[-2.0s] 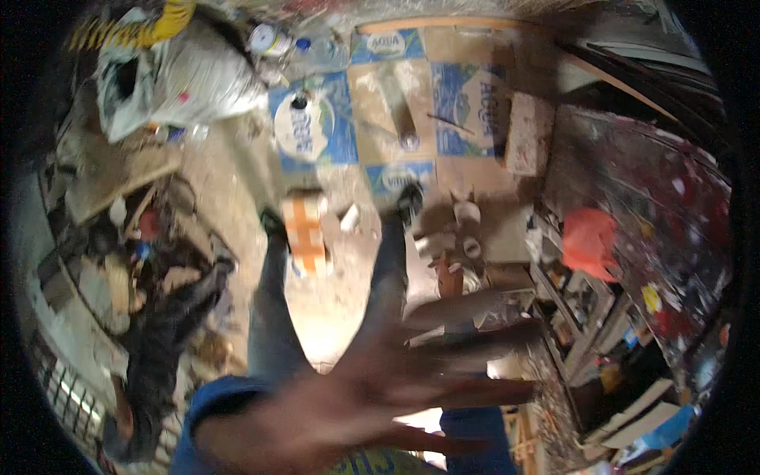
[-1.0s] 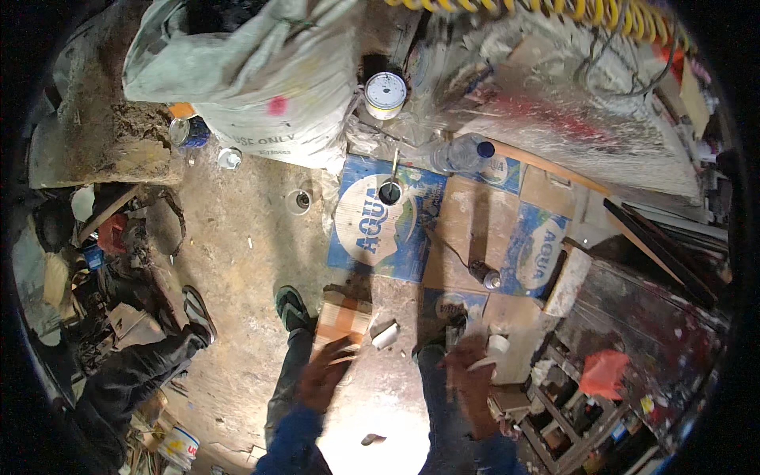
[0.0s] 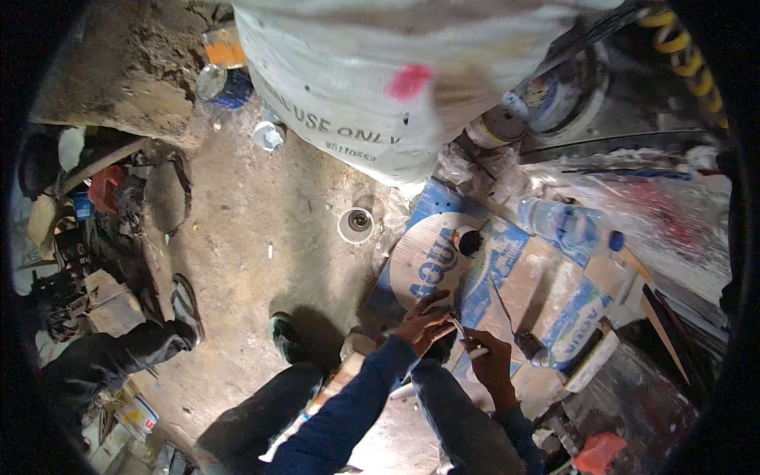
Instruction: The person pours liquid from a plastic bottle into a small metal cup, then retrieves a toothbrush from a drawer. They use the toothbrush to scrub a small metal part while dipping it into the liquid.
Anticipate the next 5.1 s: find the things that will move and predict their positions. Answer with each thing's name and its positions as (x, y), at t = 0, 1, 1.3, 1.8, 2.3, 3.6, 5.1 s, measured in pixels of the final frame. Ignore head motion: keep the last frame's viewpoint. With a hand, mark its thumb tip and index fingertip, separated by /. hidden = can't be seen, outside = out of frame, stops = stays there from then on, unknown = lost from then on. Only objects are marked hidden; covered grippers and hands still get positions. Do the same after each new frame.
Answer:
pink and white toothbrush: (475, 351) (493, 291) (464, 279) (408, 263) (235, 383) (308, 166) (355, 202)
clear plastic cup: (356, 224) (356, 224) (362, 222) (359, 228) (360, 229) (360, 229) (334, 197)
thin paintbrush: (458, 328) (460, 297) (479, 287) stops
left hand: (443, 313)/(445, 294) (346, 238)/(327, 214) (372, 230)/(366, 204) (371, 236)/(355, 212) (165, 139)/(171, 156) (433, 431)/(441, 414) (346, 213)/(334, 187)
right hand: (463, 344)/(464, 334) (461, 297)/(467, 291) (426, 274)/(421, 273) (424, 270)/(419, 260) (237, 387)/(228, 376) (278, 147)/(304, 164) (341, 212)/(342, 209)

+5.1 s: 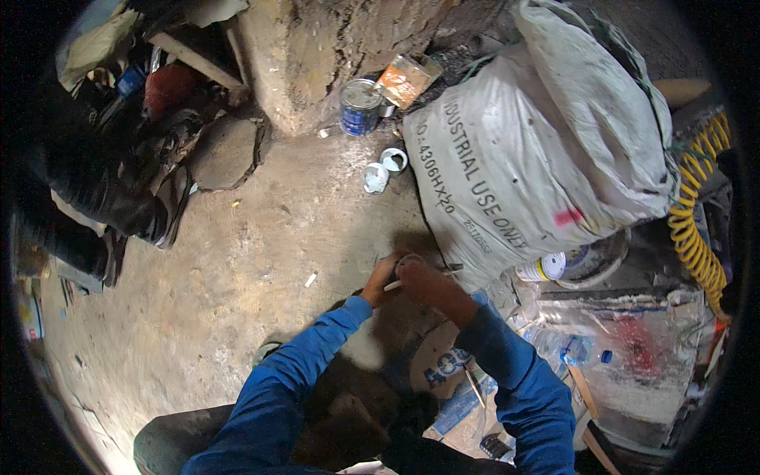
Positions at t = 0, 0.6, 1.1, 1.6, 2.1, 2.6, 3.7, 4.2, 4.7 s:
pink and white toothbrush: (418, 277) (427, 262) (456, 266) (455, 327) (412, 309) (412, 312) (443, 287) (445, 280) (458, 272)
clear plastic cup: (407, 264) (411, 267) (402, 269) (403, 268) (409, 278) (417, 287) (406, 279) (421, 278) (421, 278)
small round metal part: hidden hidden hidden hidden hidden hidden hidden (414, 276) (385, 262)
small metal ring cap: hidden hidden (432, 273) (434, 343) stops
left hand: (411, 282)/(410, 255) (415, 277)/(413, 255) (401, 291)/(386, 250) (405, 279)/(404, 253) (412, 291)/(410, 263) (407, 310)/(407, 275) (403, 291)/(401, 264) (408, 285)/(410, 265) (382, 264)/(388, 256)
right hand: (402, 280)/(401, 278) (422, 269)/(420, 262) (433, 269)/(434, 266) (450, 336)/(450, 333) (404, 308)/(399, 287) (396, 323)/(404, 295) (423, 286)/(412, 278) (431, 267)/(422, 279) (459, 249)/(446, 258)

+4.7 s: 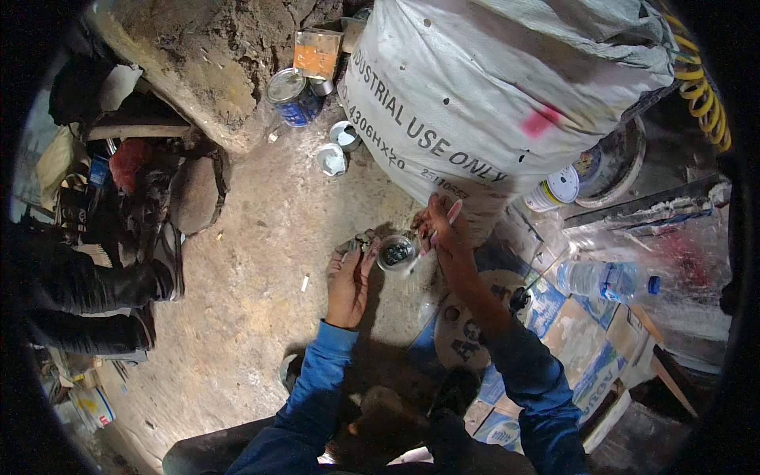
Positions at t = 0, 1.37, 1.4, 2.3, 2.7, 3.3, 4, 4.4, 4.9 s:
pink and white toothbrush: (437, 233) (414, 312) (408, 316) (394, 292) (384, 297) (394, 281) (398, 272) (391, 290) (399, 284)
small round metal part: (360, 246) (388, 271) (382, 269) (363, 273) (363, 274) (376, 288) (365, 283) (377, 295) (356, 294)
left hand: (355, 249)/(361, 238) (387, 282)/(377, 260) (384, 283)/(375, 260) (364, 287)/(355, 264) (363, 284)/(358, 264) (364, 292)/(368, 274) (351, 286)/(365, 278) (374, 296)/(377, 282) (361, 293)/(363, 278)
right hand: (427, 207)/(420, 221) (412, 324)/(418, 319) (408, 324)/(414, 319) (398, 316)/(390, 321) (391, 312)/(390, 319) (402, 304)/(402, 302) (404, 277)/(404, 280) (402, 292)/(403, 286) (404, 283)/(405, 293)

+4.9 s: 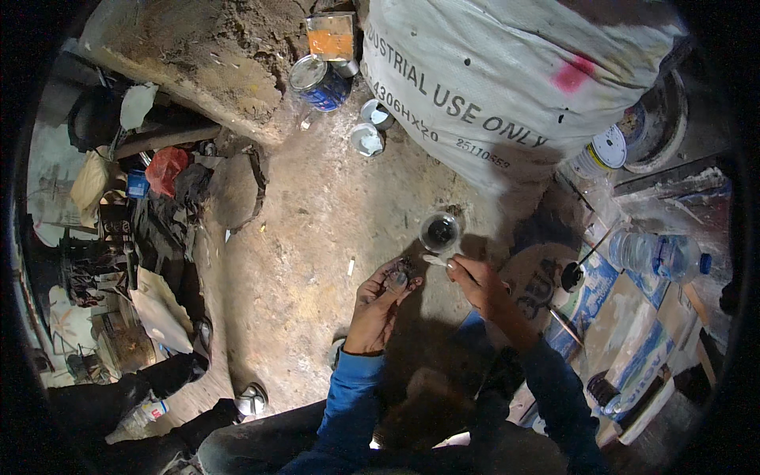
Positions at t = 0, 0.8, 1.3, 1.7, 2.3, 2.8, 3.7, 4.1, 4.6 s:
pink and white toothbrush: (443, 264) (428, 268) (455, 242) (452, 251) (448, 264) (444, 276) (436, 279) (436, 288) (427, 289)
small round metal part: (399, 277) (413, 272) (405, 267) (399, 264) (401, 264) (405, 269) (403, 263) (408, 262) (397, 260)
left hand: (403, 276)/(407, 259) (415, 274)/(421, 265) (402, 273)/(410, 261) (398, 271)/(404, 255) (402, 274)/(402, 251) (399, 275)/(403, 254) (394, 268)/(398, 255) (401, 272)/(401, 259) (397, 267)/(397, 253)
right hand: (448, 263)/(450, 273) (436, 283)/(436, 282) (463, 252)/(468, 242) (456, 235)/(454, 238) (439, 225)/(438, 226) (467, 280)/(463, 279) (451, 283)/(445, 281) (443, 291)/(440, 292) (439, 293)/(435, 294)

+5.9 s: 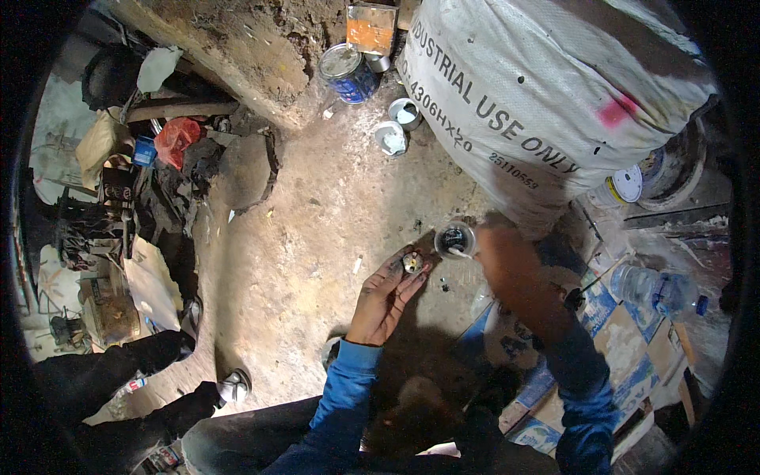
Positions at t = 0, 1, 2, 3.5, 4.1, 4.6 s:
pink and white toothbrush: (462, 253) (479, 280) (475, 255) (463, 276) (452, 294) (436, 299)
right hand: (476, 252)/(477, 247) (475, 290)/(466, 291) (493, 275)/(491, 262) (469, 303)/(466, 289) (461, 305)/(448, 296) (450, 318)/(445, 300)

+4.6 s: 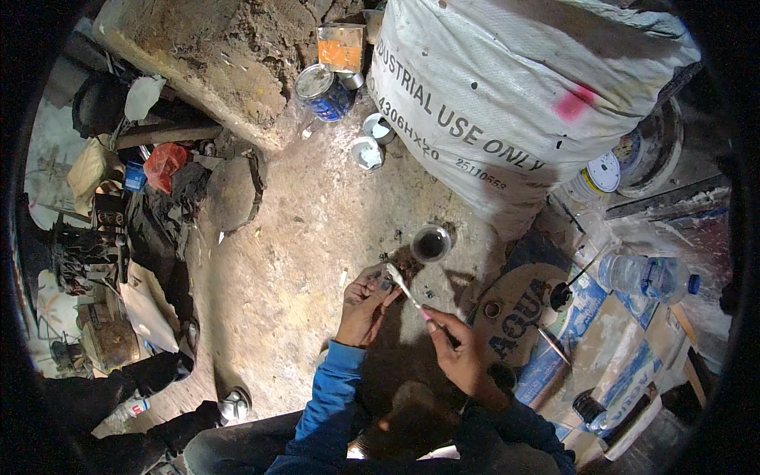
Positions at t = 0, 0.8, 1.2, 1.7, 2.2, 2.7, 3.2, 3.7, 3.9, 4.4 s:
pink and white toothbrush: (417, 304) (420, 310) (401, 315) (410, 314) (407, 311) (419, 306) (413, 309) (424, 305) (455, 263) (436, 241)
left hand: (385, 285)/(386, 265) (366, 288)/(373, 264) (372, 292)/(376, 267) (377, 290)/(375, 270) (378, 287)/(379, 270) (380, 287)/(383, 264) (383, 279)/(388, 259) (386, 281)/(382, 258) (381, 283)/(379, 261) (378, 282)/(380, 260)
right hand: (432, 321)/(426, 305) (433, 333)/(429, 317) (418, 336)/(410, 320) (425, 329)/(411, 319) (425, 326)/(414, 315) (435, 323)/(414, 325) (425, 322)/(407, 318) (436, 315)/(423, 317) (467, 282)/(470, 268) (452, 238)/(455, 236)

